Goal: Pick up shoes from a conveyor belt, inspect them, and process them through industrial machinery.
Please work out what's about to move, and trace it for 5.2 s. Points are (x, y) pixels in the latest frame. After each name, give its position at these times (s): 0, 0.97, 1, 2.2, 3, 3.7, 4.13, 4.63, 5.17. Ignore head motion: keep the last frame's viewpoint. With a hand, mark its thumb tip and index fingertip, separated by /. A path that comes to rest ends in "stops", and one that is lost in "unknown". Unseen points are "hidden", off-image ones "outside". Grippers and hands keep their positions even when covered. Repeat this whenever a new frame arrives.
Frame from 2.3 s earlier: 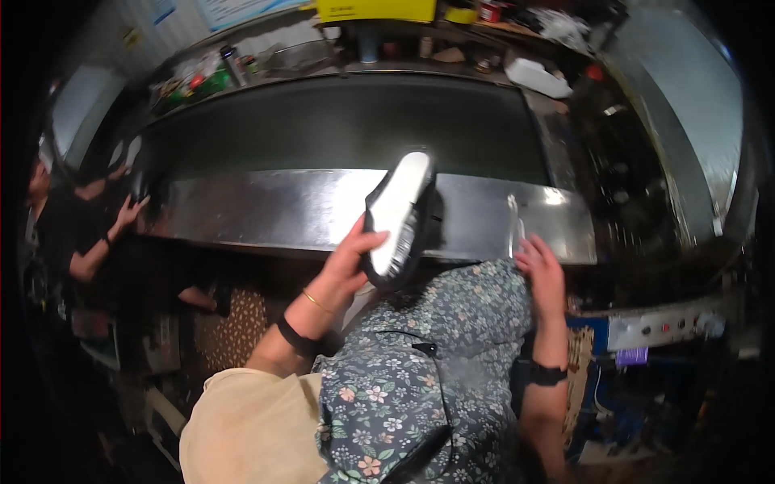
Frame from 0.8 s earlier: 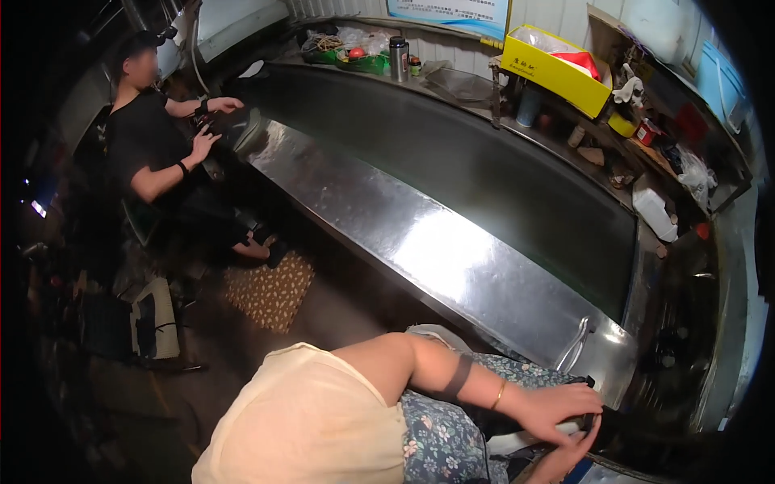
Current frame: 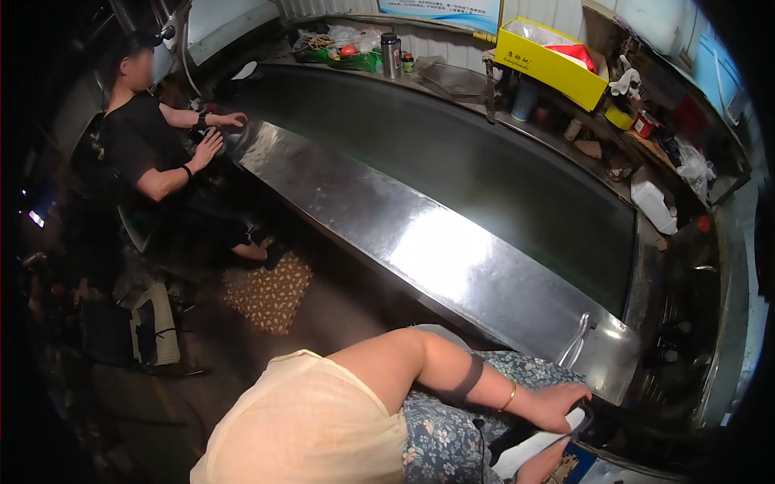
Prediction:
black shoe with white insole: (541, 440) (531, 425) (528, 426) (535, 449) (535, 438) (534, 431) outside (577, 435) (672, 324)
left hand: (563, 429)/(588, 397) (531, 410)/(550, 387) (527, 410)/(545, 385) (566, 428)/(586, 420) (535, 444)/(586, 395) (483, 427)/(496, 408) (464, 474)/(509, 458) (545, 336)/(558, 317) (545, 341)/(557, 323)
right hand: (567, 430)/(570, 429) (538, 441)/(540, 433) (532, 438)/(538, 432) (579, 430)/(582, 412) (567, 429)/(591, 408) (589, 409)/(596, 398) outside/(548, 481) (569, 477)/(585, 460) (624, 331)/(630, 329)

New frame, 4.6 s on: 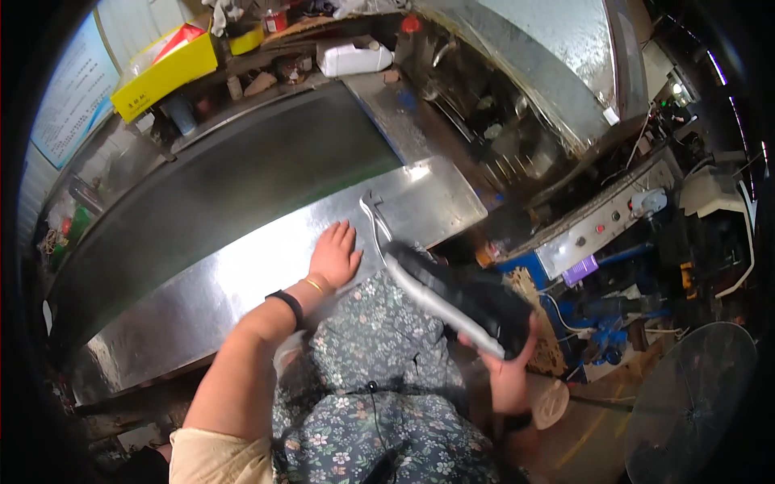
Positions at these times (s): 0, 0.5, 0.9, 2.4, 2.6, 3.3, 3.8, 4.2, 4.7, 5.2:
black shoe with white insole: (458, 300) (458, 121) stops
right hand: (514, 318)/(507, 294) (423, 167)/(429, 159) (442, 196)/(456, 179) (455, 190)/(464, 177) (455, 190)/(463, 178) unknown

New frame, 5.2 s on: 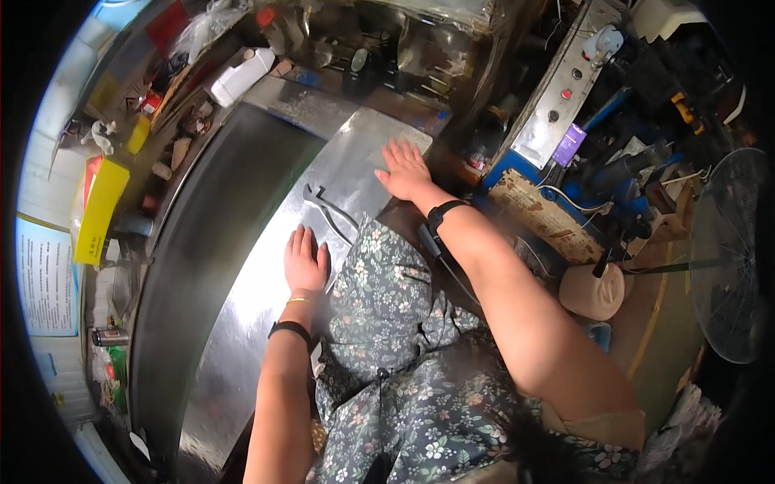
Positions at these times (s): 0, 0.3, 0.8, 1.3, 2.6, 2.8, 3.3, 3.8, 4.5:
black shoe with white insole: hidden (161, 358) (161, 358) (161, 358) (225, 329) (232, 331) (373, 353) (400, 385) (374, 417)
left hand: (323, 245)/(308, 227) (324, 249)/(309, 231) (325, 264)/(307, 243) (211, 331)/(191, 329) (281, 324)/(266, 327) (284, 323)/(273, 324) (376, 366)/(357, 325) (410, 375)/(387, 345) (365, 305)/(375, 270)

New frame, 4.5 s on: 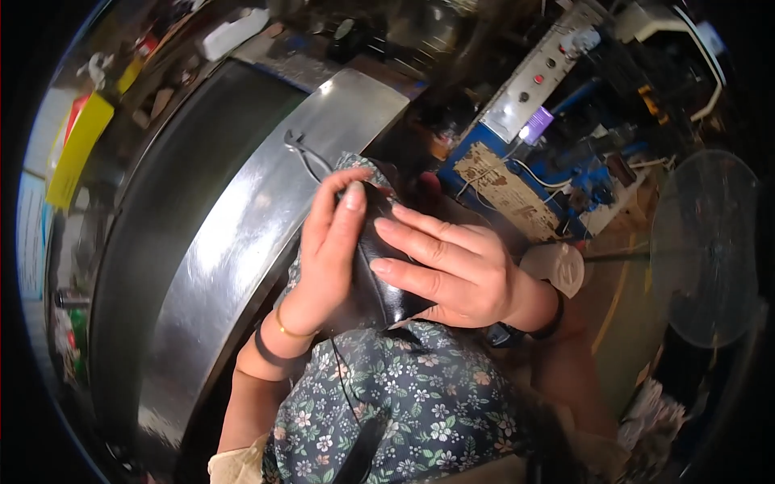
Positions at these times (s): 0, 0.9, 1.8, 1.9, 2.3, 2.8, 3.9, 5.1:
black shoe with white insole: (390, 260) (403, 230) (384, 239) (384, 237) (382, 247) (365, 238) (367, 240) (375, 245)
left hand: (356, 196)/(365, 170) (386, 212)/(355, 154) (368, 203)/(350, 173) (367, 199)/(349, 169) (373, 201)/(356, 169) (306, 190)/(325, 181) (321, 157)/(345, 154) (380, 209)/(367, 158)
right hand: (405, 307)/(382, 262) (371, 210)/(370, 171) (387, 214)/(396, 197) (381, 210)/(391, 188) (412, 248)/(418, 225) (369, 216)/(373, 188) (389, 174)/(375, 160) (396, 198)/(376, 152)

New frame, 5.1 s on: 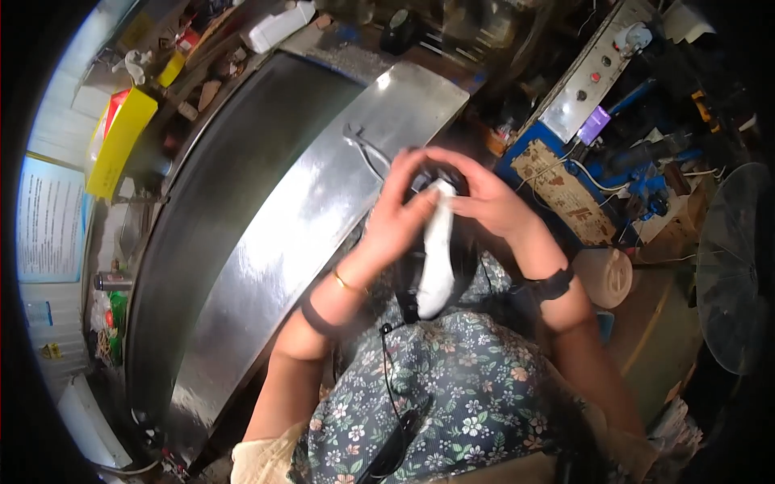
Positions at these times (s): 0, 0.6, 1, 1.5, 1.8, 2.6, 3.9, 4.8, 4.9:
black shoe with white insole: (434, 244) (474, 226) (435, 22) (435, 22) (435, 22) hidden hidden hidden hidden
left hand: (439, 208)/(427, 157) (380, 174)/(364, 153) (391, 169)/(378, 147) (371, 174)/(357, 154) (349, 208)/(314, 172) (276, 292)/(254, 287) unknown
right hand: (455, 198)/(436, 152) (546, 234)/(527, 221) (406, 87)/(408, 71) (489, 245)/(484, 243) (494, 220)/(479, 216) (389, 169)/(373, 142) (377, 152)/(381, 145) (375, 163)/(377, 150) (378, 163)/(379, 149)

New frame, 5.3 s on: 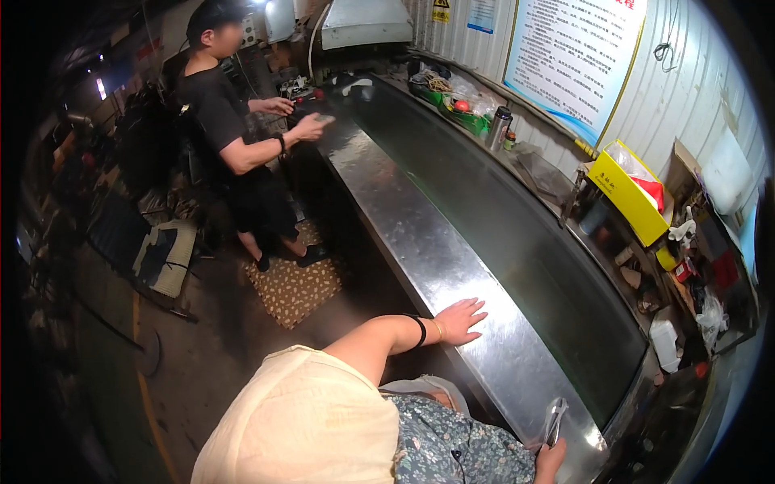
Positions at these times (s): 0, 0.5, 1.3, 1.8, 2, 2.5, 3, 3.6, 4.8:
black shoe with white insole: (308, 115) (308, 115) (308, 115) (308, 115) (308, 115) (308, 115) (478, 212) (516, 306) outside
right hand: (546, 448)/(555, 443) (544, 447)/(554, 444) (547, 442)/(551, 443) (546, 441)/(552, 443) (546, 442)/(552, 444) (549, 443)/(558, 443) (522, 483)/(533, 479) (548, 463)/(557, 459) outside

